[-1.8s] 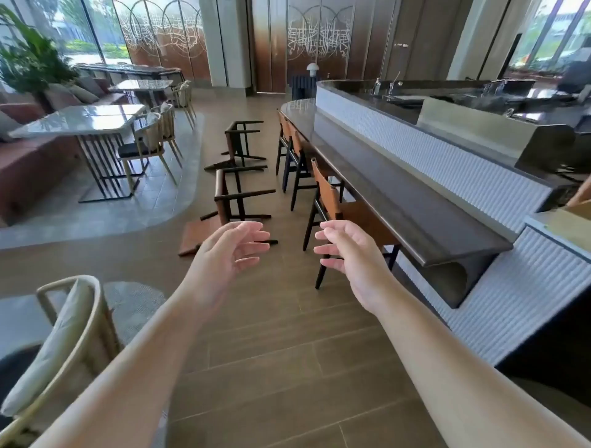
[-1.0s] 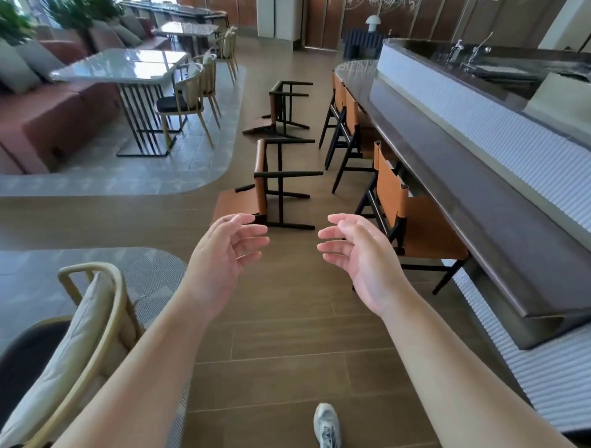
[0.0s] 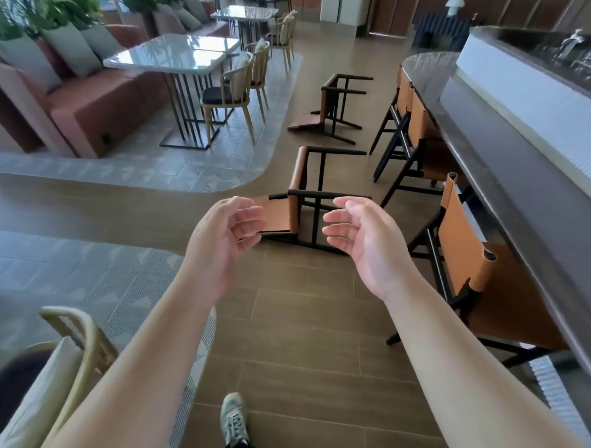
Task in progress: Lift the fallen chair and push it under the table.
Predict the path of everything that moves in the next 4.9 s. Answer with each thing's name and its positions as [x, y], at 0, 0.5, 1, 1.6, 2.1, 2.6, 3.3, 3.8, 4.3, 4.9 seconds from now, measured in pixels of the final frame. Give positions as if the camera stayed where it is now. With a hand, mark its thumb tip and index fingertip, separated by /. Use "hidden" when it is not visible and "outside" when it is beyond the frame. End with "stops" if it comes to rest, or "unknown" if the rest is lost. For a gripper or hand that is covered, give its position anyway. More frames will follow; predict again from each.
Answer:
left hand: [239, 202]/[254, 203] [146, 120]/[156, 120] [181, 93]/[189, 95] [214, 59]/[220, 61] [199, 55]/[204, 54] [130, 42]/[134, 43] [141, 31]/[147, 34] [186, 27]/[187, 28] [224, 36]/[225, 35] [249, 51]/[248, 51]
right hand: [348, 209]/[333, 204] [235, 134]/[227, 134] [236, 98]/[230, 96] [258, 63]/[252, 62] [235, 63]/[230, 64] [163, 47]/[159, 46] [167, 38]/[164, 38] [204, 36]/[200, 35] [233, 41]/[232, 40] [243, 47]/[244, 49]

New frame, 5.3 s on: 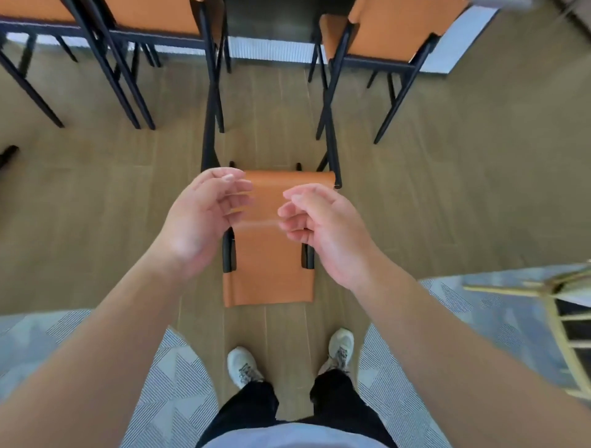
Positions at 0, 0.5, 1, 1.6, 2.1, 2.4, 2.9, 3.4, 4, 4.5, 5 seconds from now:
left hand: [231, 181]/[243, 175] [275, 225]/[284, 219] [284, 248]/[284, 245] [277, 265]/[274, 251] [268, 291]/[265, 272] [263, 303]/[270, 281] [261, 302]/[270, 284] [257, 302]/[271, 284] [258, 304]/[274, 286] [266, 292]/[290, 277] [265, 248]/[290, 227]
right hand: [291, 197]/[282, 197] [319, 230]/[315, 228] [314, 246]/[310, 244] [298, 259]/[297, 253] [291, 283]/[290, 269] [288, 290]/[284, 274] [287, 301]/[278, 282] [284, 300]/[276, 283] [286, 302]/[277, 283] [301, 290]/[289, 271] [310, 242]/[293, 226]

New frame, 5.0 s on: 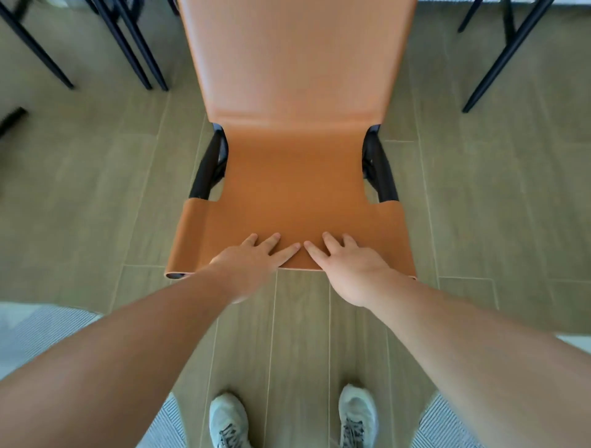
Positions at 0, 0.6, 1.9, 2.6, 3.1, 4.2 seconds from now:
left hand: [249, 273]/[299, 238] [241, 171]/[286, 122] outside outside outside outside
right hand: [337, 270]/[307, 236] [377, 181]/[343, 154] outside outside outside outside

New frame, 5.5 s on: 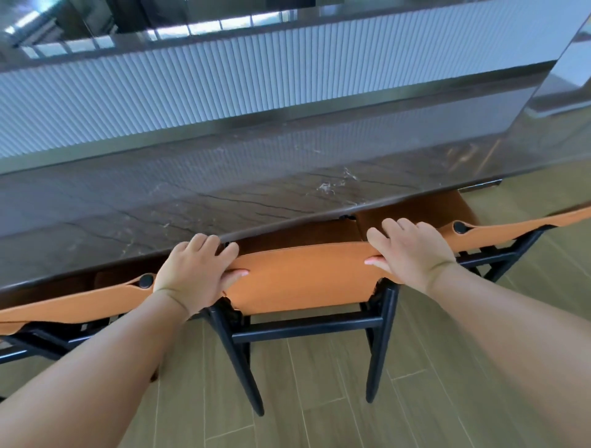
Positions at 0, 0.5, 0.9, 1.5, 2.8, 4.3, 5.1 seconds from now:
left hand: [242, 273]/[222, 256] [262, 231]/[241, 217] [275, 218]/[251, 212] [245, 207]/[228, 196] [270, 226]/[251, 234] [276, 239]/[258, 249] [243, 235]/[229, 240]
right hand: [375, 264]/[387, 238] [378, 209]/[387, 182] [382, 194]/[388, 168] [360, 199]/[366, 175] [378, 205]/[387, 189] [380, 211]/[390, 203] [362, 218]/[367, 214]

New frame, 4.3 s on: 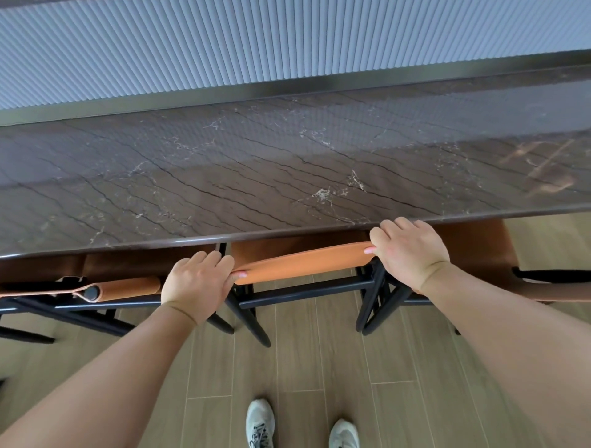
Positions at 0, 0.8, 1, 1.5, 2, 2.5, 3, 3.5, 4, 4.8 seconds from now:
left hand: [238, 268]/[217, 275] [205, 253]/[190, 256] [213, 260]/[201, 265] [217, 265]/[204, 269] [230, 270]/[214, 279] [227, 275]/[218, 275] [220, 284]/[214, 272] [203, 291]/[200, 265] [34, 408]/[56, 381] unknown
right hand: [374, 248]/[387, 242] [349, 252]/[354, 252] [360, 253]/[363, 254] [354, 253]/[364, 255] [358, 262]/[369, 262] [362, 264]/[366, 263] [368, 270]/[362, 262] [307, 299]/[311, 265] [215, 369]/[218, 346] outside

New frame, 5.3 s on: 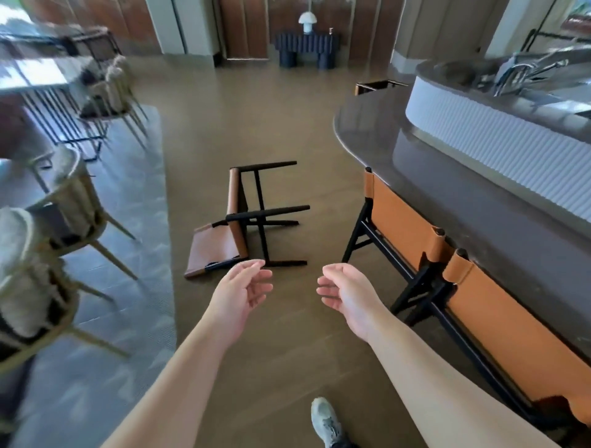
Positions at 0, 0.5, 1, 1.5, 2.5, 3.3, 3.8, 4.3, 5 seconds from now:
left hand: [256, 266]/[265, 263] [223, 209]/[228, 207] [143, 198]/[149, 198] [95, 161]/[100, 161] [156, 109]/[158, 110] [190, 104]/[192, 105] [187, 106]/[189, 109] [195, 110]/[198, 112] [205, 103]/[206, 106]
right hand: [327, 271]/[321, 272] [277, 201]/[273, 204] [196, 182]/[193, 184] [146, 157]/[144, 161] [183, 121]/[181, 122] [194, 119]/[194, 120] [186, 120]/[187, 120] [191, 126]/[192, 127] [193, 108]/[195, 109]

